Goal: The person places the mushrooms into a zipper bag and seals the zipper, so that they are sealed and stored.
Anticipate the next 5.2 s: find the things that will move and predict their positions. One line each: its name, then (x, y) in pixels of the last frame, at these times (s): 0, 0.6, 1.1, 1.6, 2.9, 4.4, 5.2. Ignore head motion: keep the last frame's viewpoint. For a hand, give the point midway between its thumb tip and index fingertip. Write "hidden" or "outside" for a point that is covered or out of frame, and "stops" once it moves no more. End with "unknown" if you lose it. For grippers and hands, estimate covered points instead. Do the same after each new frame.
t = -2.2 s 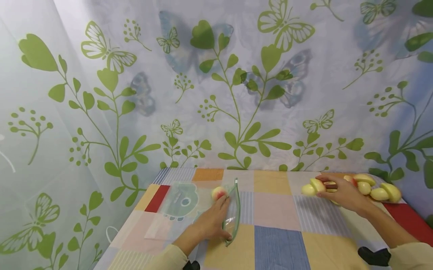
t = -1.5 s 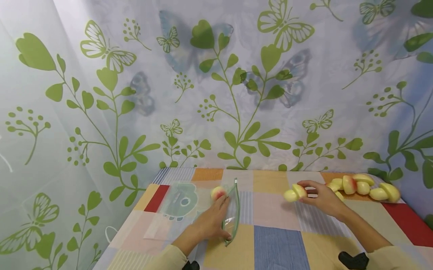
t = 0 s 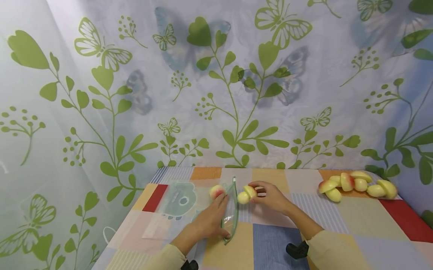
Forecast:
yellow toy mushroom: (247, 195) (236, 196) (232, 198) (232, 197) (224, 194) (216, 195) (216, 195)
yellow toy mushroom with red-tipped cap: (216, 192) (216, 192) (216, 192) (216, 192) (210, 193) (204, 191) (204, 191)
right hand: (253, 193) (241, 196) (235, 198) (235, 198) (233, 198) (236, 198) (249, 196)

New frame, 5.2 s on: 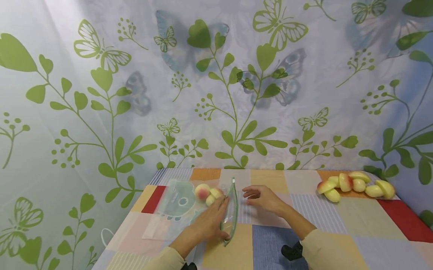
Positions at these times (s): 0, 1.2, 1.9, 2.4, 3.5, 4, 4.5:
right hand: (248, 196) (280, 190) (301, 186) (323, 180) (368, 172) (387, 178) (392, 183)

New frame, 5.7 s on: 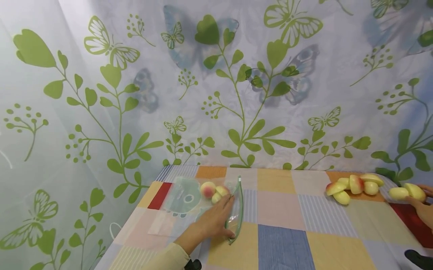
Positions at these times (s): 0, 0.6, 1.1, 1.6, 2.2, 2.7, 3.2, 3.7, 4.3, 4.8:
yellow toy mushroom: hidden (405, 188) (391, 183) (370, 182) (354, 181) (338, 183) (326, 182) (312, 183) (292, 186) (278, 188)

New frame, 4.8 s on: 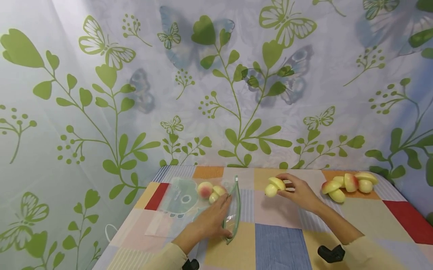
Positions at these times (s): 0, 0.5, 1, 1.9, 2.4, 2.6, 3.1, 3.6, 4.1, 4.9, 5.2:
yellow toy mushroom: (275, 187) (262, 189) (247, 191) (234, 193) (231, 193) (229, 192) (224, 192) (220, 192) (216, 192) stops
yellow toy mushroom with red-tipped cap: (205, 190) (205, 190) (205, 190) (205, 190) (201, 189) (200, 189) (197, 189) (193, 188) stops
right hand: (280, 186) (266, 188) (251, 191) (238, 193) (236, 196) (237, 194) (234, 196) (233, 195) (235, 195) (248, 194) (255, 193)

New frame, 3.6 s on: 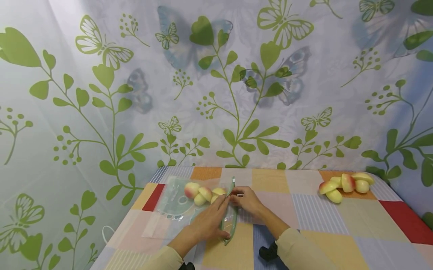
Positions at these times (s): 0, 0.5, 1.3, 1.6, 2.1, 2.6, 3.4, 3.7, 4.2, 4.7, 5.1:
right hand: (231, 197) (233, 197) (246, 195) (253, 194) (263, 192) (279, 190) (304, 190) (316, 189) (335, 188) (350, 192) (343, 196)

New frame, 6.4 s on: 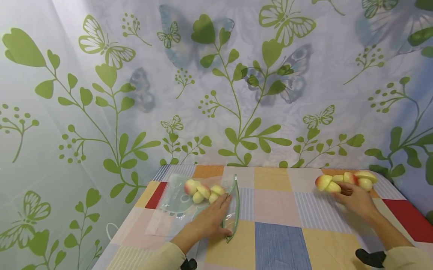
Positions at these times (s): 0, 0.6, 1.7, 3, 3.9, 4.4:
yellow toy mushroom: (327, 184) (317, 185) (298, 188) (263, 192) (248, 194) (238, 195)
right hand: (338, 190) (328, 189) (308, 193) (273, 195) (256, 196) (245, 197)

